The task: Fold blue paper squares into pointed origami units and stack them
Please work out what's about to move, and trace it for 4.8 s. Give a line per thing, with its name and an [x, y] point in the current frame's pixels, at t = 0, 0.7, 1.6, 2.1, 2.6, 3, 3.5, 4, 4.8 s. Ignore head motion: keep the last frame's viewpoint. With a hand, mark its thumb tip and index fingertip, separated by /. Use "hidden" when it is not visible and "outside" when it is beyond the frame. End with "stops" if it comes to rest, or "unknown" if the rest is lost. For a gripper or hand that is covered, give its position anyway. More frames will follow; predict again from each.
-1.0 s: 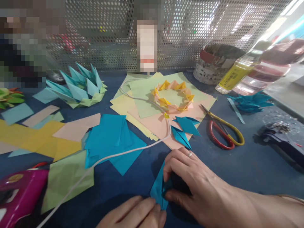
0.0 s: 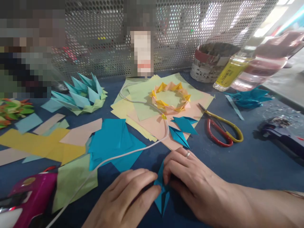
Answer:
blue folded origami unit: [161, 190] [164, 191] [164, 189] [163, 196] [162, 195] [163, 195] [163, 196] [161, 192] [159, 195]
left hand: [147, 199]/[162, 190] [170, 202]/[172, 183] [142, 184]/[163, 185] [173, 201]/[172, 193] [158, 208]/[161, 216] [153, 202]/[158, 213] [153, 201]/[157, 213] [152, 199]/[157, 212] [150, 197]/[151, 188]
right hand: [178, 180]/[169, 188] [169, 188]/[167, 193] [171, 185]/[172, 197] [169, 197]/[174, 202] [172, 212]/[177, 214] [175, 214]/[174, 210] [177, 208]/[177, 212] [172, 209]/[176, 213] [172, 213]/[172, 209]

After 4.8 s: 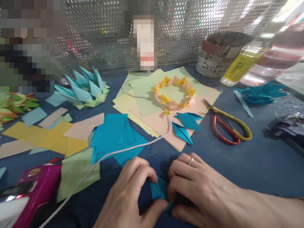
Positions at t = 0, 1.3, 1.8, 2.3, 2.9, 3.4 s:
blue folded origami unit: [161, 191] [161, 197] [163, 180] [192, 119] stops
right hand: [173, 209]/[174, 205] [175, 207]/[168, 190] [183, 171]/[182, 177] [200, 123]/[197, 119] [188, 153]/[176, 150] [187, 159]/[176, 161]

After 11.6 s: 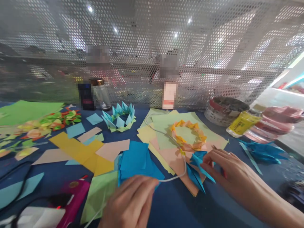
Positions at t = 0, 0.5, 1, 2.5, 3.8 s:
left hand: [143, 183]/[154, 176] [140, 166]/[135, 150] [141, 168]/[135, 149] [134, 166]/[136, 151] [136, 165]/[135, 149]
right hand: [201, 161]/[206, 167] [191, 190]/[192, 198] [191, 193]/[191, 205] [191, 195]/[188, 207] [191, 198]/[190, 213]

